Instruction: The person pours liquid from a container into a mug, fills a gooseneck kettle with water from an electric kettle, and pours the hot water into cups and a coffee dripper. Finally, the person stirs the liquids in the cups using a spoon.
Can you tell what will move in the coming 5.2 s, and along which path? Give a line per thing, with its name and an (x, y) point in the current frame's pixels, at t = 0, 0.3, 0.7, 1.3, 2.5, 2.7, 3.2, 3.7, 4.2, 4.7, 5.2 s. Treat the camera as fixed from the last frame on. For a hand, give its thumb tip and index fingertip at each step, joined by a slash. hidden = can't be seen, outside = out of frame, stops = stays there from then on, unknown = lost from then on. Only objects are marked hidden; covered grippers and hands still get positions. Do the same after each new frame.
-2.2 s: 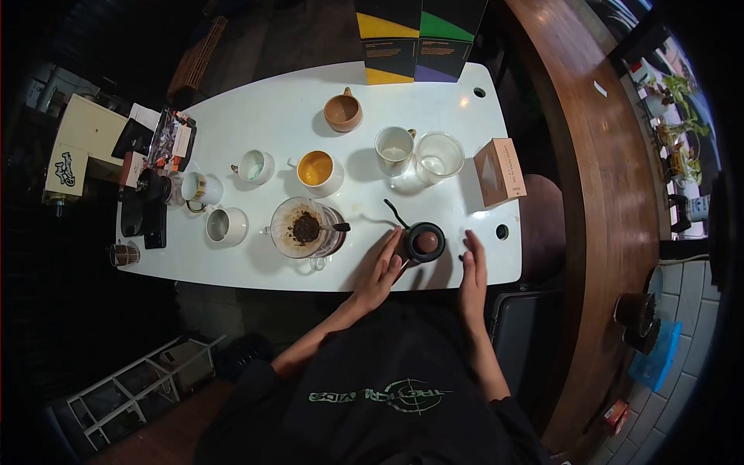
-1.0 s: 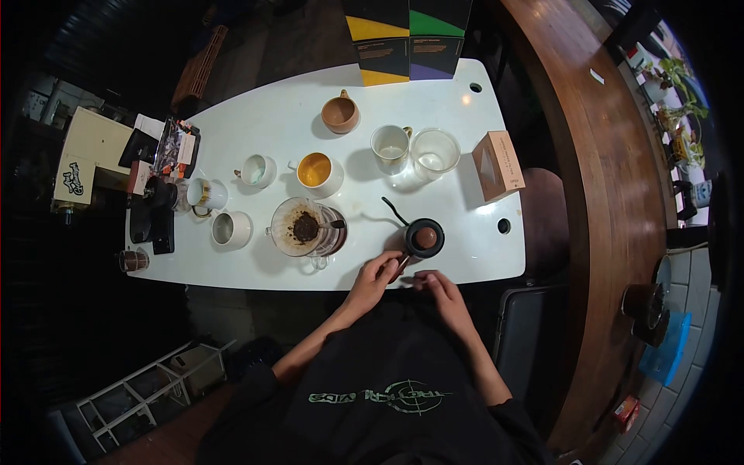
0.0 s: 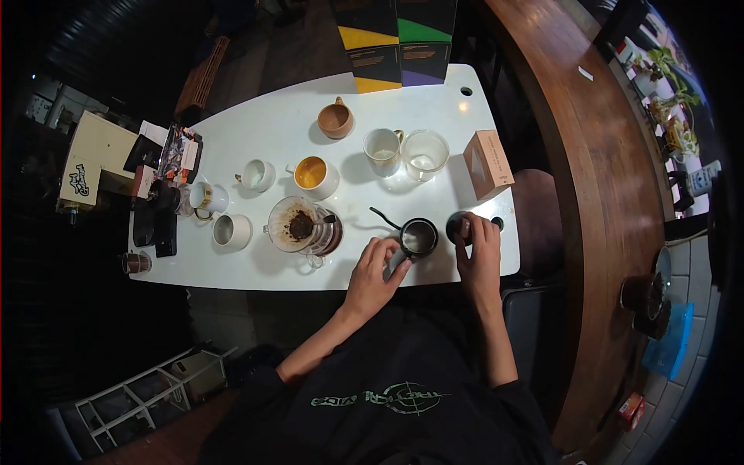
black gooseneck kettle: (417, 238) (418, 237) (418, 237) (418, 237) (414, 236) (412, 237) (415, 238) (410, 236) (422, 228) (434, 167) (266, 114)
black kettle lid with wooden knob: (459, 228) (461, 238) (458, 234) (458, 234) (416, 233) (413, 235) (419, 236) (416, 235) (426, 225) (431, 158) (252, 103)
left hand: (407, 262)/(398, 246) (403, 266)/(396, 257) (397, 263)/(390, 256) (397, 260)/(390, 255) (397, 273)/(394, 280) (397, 274)/(393, 281) (374, 312)/(366, 303) (290, 340)/(299, 334) (256, 318)/(275, 321) (239, 307)/(261, 310) (215, 298)/(239, 305)
right hand: (460, 240)/(465, 217) (462, 250)/(465, 229) (420, 251)/(428, 242) (449, 255)/(445, 240) (422, 246)/(421, 224) (416, 246)/(418, 224) (416, 271)/(409, 270) (412, 256)/(396, 265) (423, 252)/(410, 267) (442, 196)/(430, 221) (274, 116)/(286, 137)

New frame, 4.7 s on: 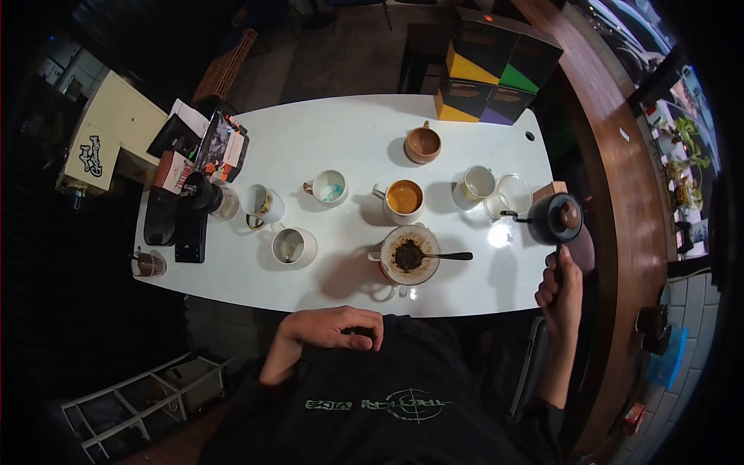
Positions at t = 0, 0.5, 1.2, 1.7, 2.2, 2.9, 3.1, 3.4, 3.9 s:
black gooseneck kettle: (553, 220) (405, 131) (369, 124) (364, 125) (357, 120) (359, 122) (357, 120) (352, 121) (350, 123)
black kettle lid with wooden knob: (565, 216) (410, 116) (363, 114) (357, 116) (349, 113) (352, 114) (349, 113) (343, 114) (341, 116)
left hand: (372, 351)/(376, 348) (331, 341)/(344, 343) (305, 333)/(323, 339) unknown
right hand: (566, 247)/(553, 265) (436, 140)/(446, 167) (387, 126)/(400, 142) (380, 126)/(395, 142) (372, 123)/(386, 140) (375, 124)/(389, 139) (372, 122)/(386, 137) (367, 123)/(380, 139) (365, 126)/(378, 144)

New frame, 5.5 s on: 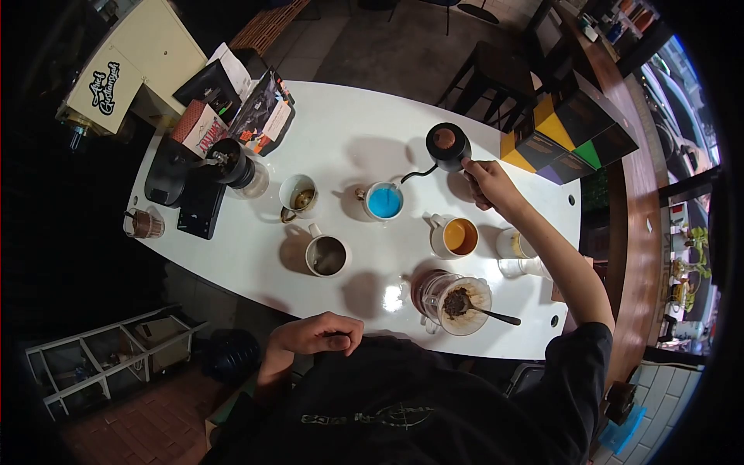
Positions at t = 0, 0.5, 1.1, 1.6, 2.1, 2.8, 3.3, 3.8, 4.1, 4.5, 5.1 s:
black gooseneck kettle: (449, 148) (451, 148) (446, 141) (444, 145) (440, 147) (426, 159) (381, 176) (384, 170) (383, 167) (384, 164) (376, 159)
black kettle lid with wooden knob: (444, 139) (446, 141) (440, 135) (438, 139) (435, 142) (428, 146) (377, 170) (380, 169) (379, 165) (380, 162) (372, 157)
white mug with grey interior: (328, 256) (328, 256) (328, 256) (328, 256) (328, 256) (327, 256) (335, 247) stops
left hand: (347, 346)/(345, 353) (346, 348)/(343, 353) (338, 347)/(338, 353) (338, 349)/(337, 353) (329, 344)/(330, 351) (337, 280)/(302, 247) (355, 265)/(311, 244) (339, 271)/(315, 247) stops
right hand: (465, 158)/(474, 182) (467, 161)/(477, 183) (462, 152)/(471, 180) (460, 158)/(468, 183) (456, 158)/(466, 182) (452, 169)/(462, 189) (407, 187)/(420, 212) (408, 183)/(422, 211) (407, 181)/(421, 205) (408, 176)/(423, 204) (400, 172)/(416, 199)

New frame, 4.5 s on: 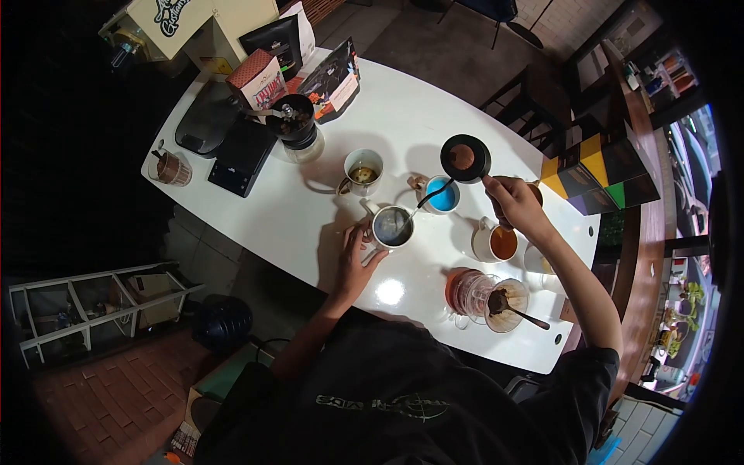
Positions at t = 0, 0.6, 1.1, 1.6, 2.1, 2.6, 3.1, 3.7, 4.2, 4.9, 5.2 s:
black gooseneck kettle: (466, 159) (460, 153) (471, 154) (462, 150) (454, 160) (453, 154) (440, 153) (442, 149) stops
black kettle lid with wooden knob: (463, 157) (457, 150) (467, 151) (459, 148) (450, 160) (446, 155) (434, 153) (435, 151) (446, 152) stops
right hand: (487, 176)/(493, 204) (482, 170)/(488, 198) (492, 171)/(497, 200) (485, 169)/(490, 197) (477, 179)/(479, 203) (473, 173)/(473, 189) (464, 168)/(470, 195) (467, 170)/(466, 179) stops

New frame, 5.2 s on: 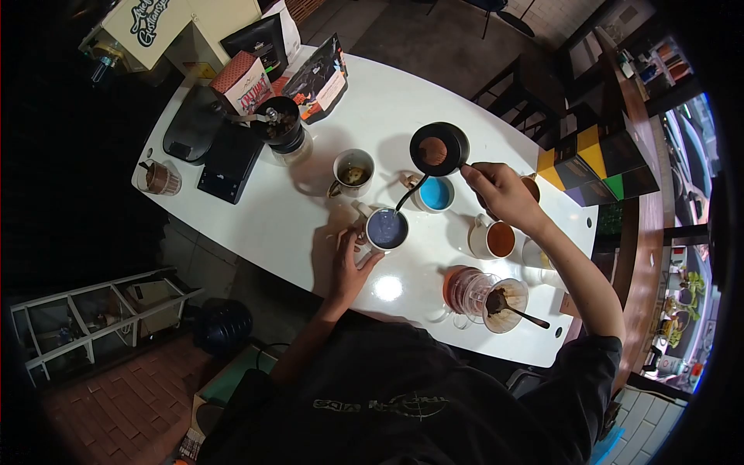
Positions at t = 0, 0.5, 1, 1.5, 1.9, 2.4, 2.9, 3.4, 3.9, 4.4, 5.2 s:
black gooseneck kettle: (439, 149) (466, 158) (600, 193) (627, 317) (584, 347) (546, 328) (542, 323) (542, 323) (542, 323) (541, 323) (577, 315)
black kettle lid with wooden knob: (432, 151) (472, 141) (627, 186) (641, 324) (593, 351) (554, 331) (554, 329) (554, 329) (549, 325) (548, 324) (580, 317)
metal spoon: (525, 316) (525, 316) (525, 316) (525, 316) (525, 316) (525, 316) (525, 316) (525, 316) (525, 316) (525, 316) (514, 298)
left hand: (381, 255)/(363, 229) (382, 254)/(362, 229) (381, 256)/(365, 228) (441, 391)/(436, 370) (499, 400)/(495, 386) (510, 387)/(498, 382) (507, 388)/(494, 383) (495, 389)/(479, 381) (494, 387)/(482, 380) (556, 343)/(568, 321) (539, 318)/(543, 307)
right hand: (466, 170)/(465, 180) (498, 170)/(507, 195) (635, 231)/(625, 257) (633, 350)/(620, 361) (586, 370)/(573, 380) (548, 347)/(537, 360) (552, 349)/(541, 354) (554, 338)/(565, 328) (551, 349)/(538, 346) (544, 343)/(532, 351) (577, 346)/(559, 360)

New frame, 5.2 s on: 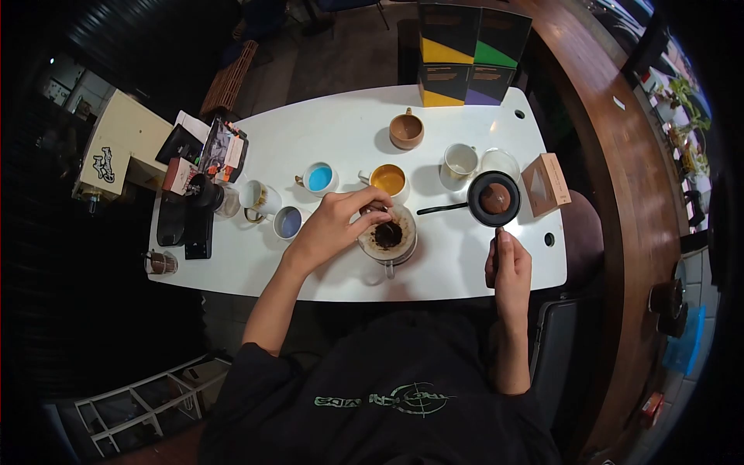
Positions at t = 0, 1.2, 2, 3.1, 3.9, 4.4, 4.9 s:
black gooseneck kettle: (494, 199) (463, 190) (460, 198) (500, 230) (478, 228) stops
black kettle lid with wooden knob: (495, 199) (449, 193) (450, 202) (512, 226) (489, 225) stops
metal spoon: (382, 219) (374, 217) (375, 218) (369, 216) (372, 220) (371, 223) (391, 235)
left hand: (388, 219)/(388, 207) (367, 213)/(365, 203) (375, 218)/(375, 208) (358, 215)/(353, 206) (361, 217)/(356, 211) (368, 238)/(367, 224) (370, 253)/(353, 207)
right hand: (507, 231)/(494, 260) (474, 226)/(470, 244) (479, 237)/(474, 256) (517, 251)/(507, 267) (513, 257)/(511, 270) (368, 239)/(361, 213) (389, 242)/(388, 233)

